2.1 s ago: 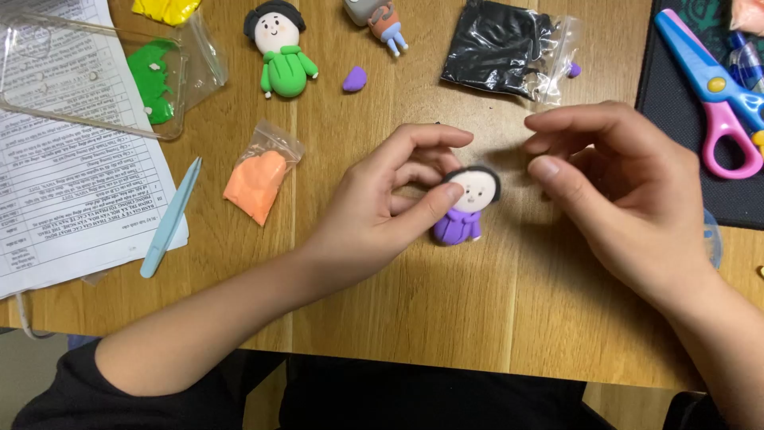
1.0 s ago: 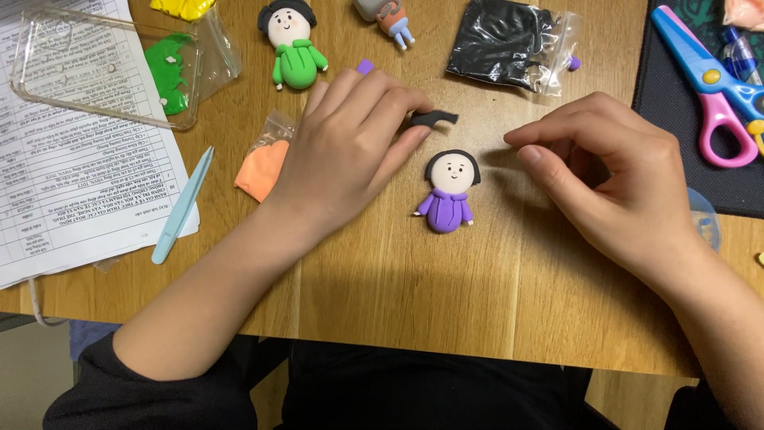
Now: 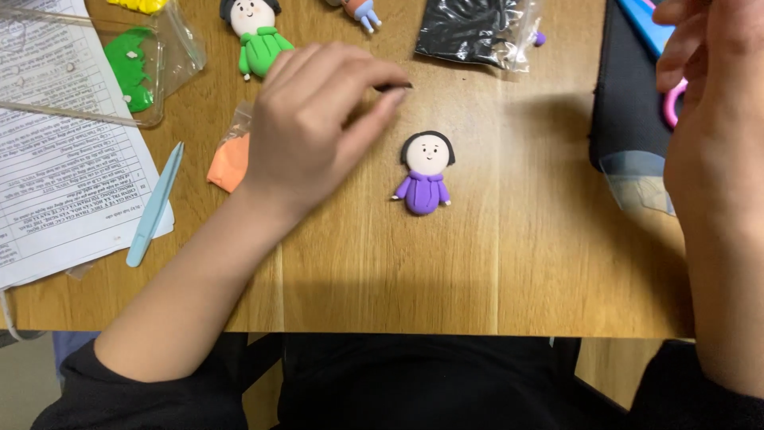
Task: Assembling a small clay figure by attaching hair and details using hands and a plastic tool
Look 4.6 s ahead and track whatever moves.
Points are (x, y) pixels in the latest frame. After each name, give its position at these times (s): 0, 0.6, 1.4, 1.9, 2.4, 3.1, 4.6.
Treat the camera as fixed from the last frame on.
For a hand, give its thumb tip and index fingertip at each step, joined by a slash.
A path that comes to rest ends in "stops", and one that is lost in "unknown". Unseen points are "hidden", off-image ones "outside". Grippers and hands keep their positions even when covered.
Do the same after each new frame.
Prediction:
black clay lump: (392, 86) (395, 109) (386, 118) (384, 111) hidden hidden (376, 106)
small black clay hair piece: hidden (625, 193) hidden hidden (543, 216) hidden hidden
clear blue plastic protractor: (636, 182) (636, 182) (636, 182) (636, 182) (633, 188) (517, 219) (564, 223)
left hand: (403, 89)/(397, 81) (395, 113)/(400, 97) (383, 121)/(394, 102) (377, 116)/(389, 91) (389, 124)/(396, 105) (390, 119)/(390, 100) (383, 119)/(388, 91)
right hand: outside/(662, 24) (608, 200)/(626, 178) (547, 219)/(560, 210) (548, 212)/(547, 202) (630, 223)/(655, 168) (535, 237)/(538, 180) (554, 235)/(567, 183)

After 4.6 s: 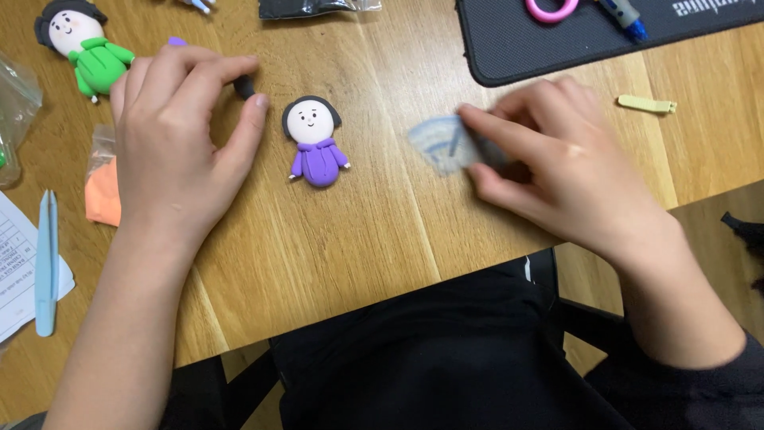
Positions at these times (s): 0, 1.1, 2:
clear blue plastic protractor: (451, 143) (496, 132) (445, 145)
right hand: (470, 165)/(462, 108) (514, 163)/(515, 103) (465, 168)/(464, 115)

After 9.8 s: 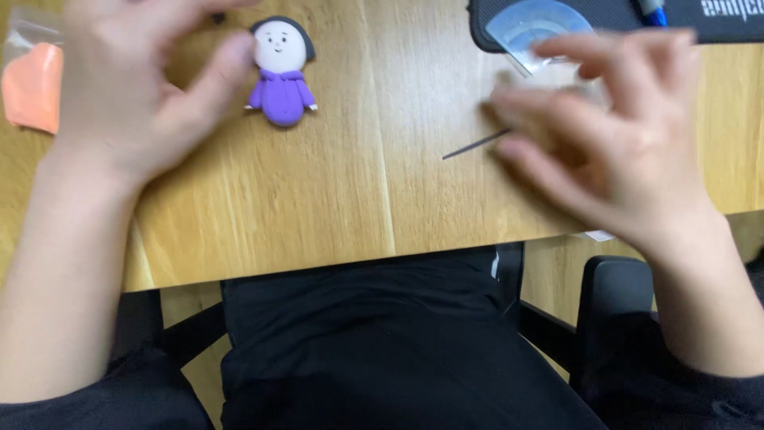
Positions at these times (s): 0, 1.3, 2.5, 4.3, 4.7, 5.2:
purple clay figure: (282, 72) (284, 83) (290, 78) (302, 108) (305, 105) (299, 94)
small black clay hair piece: (475, 146) outside (329, 29) (320, 96) (314, 90) (302, 71)
left hand: (247, 36)/(241, 7) (242, 46)/(275, 29) (259, 61)/outside (268, 96)/(282, 69) (263, 95)/(281, 70) (260, 84)/(272, 52)
right hand: (498, 130)/(509, 87) (376, 23)/outside (364, 40)/(336, 20) (368, 110)/(335, 92) (357, 103)/(325, 85) (338, 87)/(311, 72)

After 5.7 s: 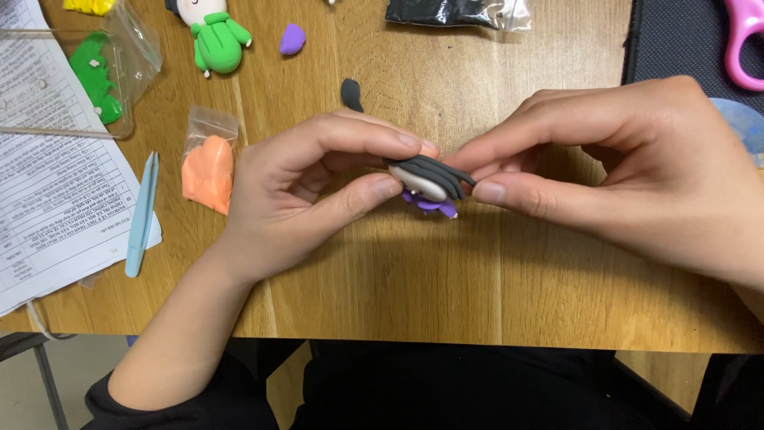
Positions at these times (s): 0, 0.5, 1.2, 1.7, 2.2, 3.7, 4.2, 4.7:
purple clay figure: (426, 185) (427, 182) (421, 176) (423, 174) (421, 173) (403, 140) (391, 150) (384, 141)
small black clay hair piece: (451, 171) (455, 160) (454, 148) (458, 146) (458, 142) (429, 103) (415, 104) (405, 88)
blue and pink scissors: (746, 45) (746, 45) (746, 45) (746, 45) (746, 45) outside outside (640, 34)
left hand: (396, 183)/(410, 148) (393, 179)/(397, 131) (388, 169)/(390, 119) (389, 170)/(391, 119) (391, 169)/(393, 118) (370, 143)/(385, 77) (350, 143)/(368, 53) (335, 133)/(358, 38)
right hand: (482, 192)/(450, 167) (484, 180)/(452, 159) (468, 222)/(465, 132) (458, 189)/(464, 156) (457, 182)/(464, 155) outside outside (612, 69)/outside

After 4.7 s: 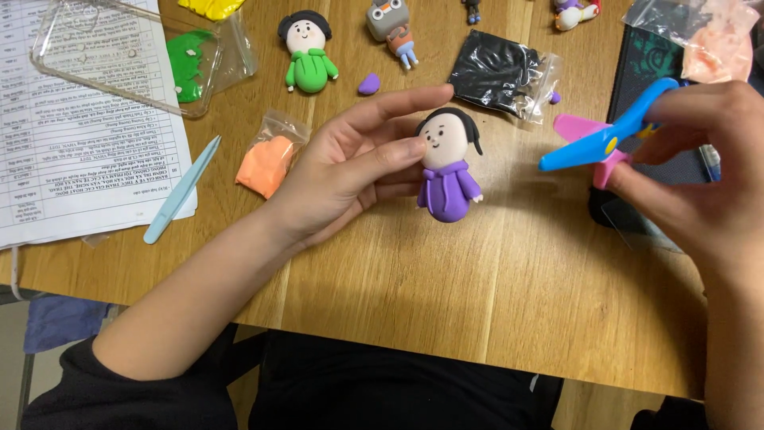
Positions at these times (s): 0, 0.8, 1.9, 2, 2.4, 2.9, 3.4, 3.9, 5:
purple clay figure: (448, 165) (463, 186) (468, 182) (467, 181) (460, 175) (472, 207) (477, 207) (478, 217) (480, 219)
small black clay hair piece: (474, 133) (484, 146) (479, 129) (480, 128) (477, 133) (499, 188) (504, 186) (505, 192) (506, 193)
blue and pink scissors: (609, 143) (572, 164) (591, 151) (595, 147) (681, 86) (612, 159) (608, 153) stops
left hand: (421, 149)/(445, 94) (426, 169)/(458, 108) (422, 171)/(450, 111) (420, 171)/(449, 110) (424, 171)/(447, 108) (446, 202)/(479, 154) (454, 208)/(483, 161) (456, 217)/(485, 166) (455, 218)/(483, 167)
right hand: (591, 160)/(646, 119) (569, 168)/(619, 143) (597, 148)/(628, 143) (601, 145)/(633, 136) (676, 131)/(713, 93) (643, 210)/(663, 145) (506, 209)/(514, 201) (515, 207)/(516, 189) (508, 209)/(513, 202)

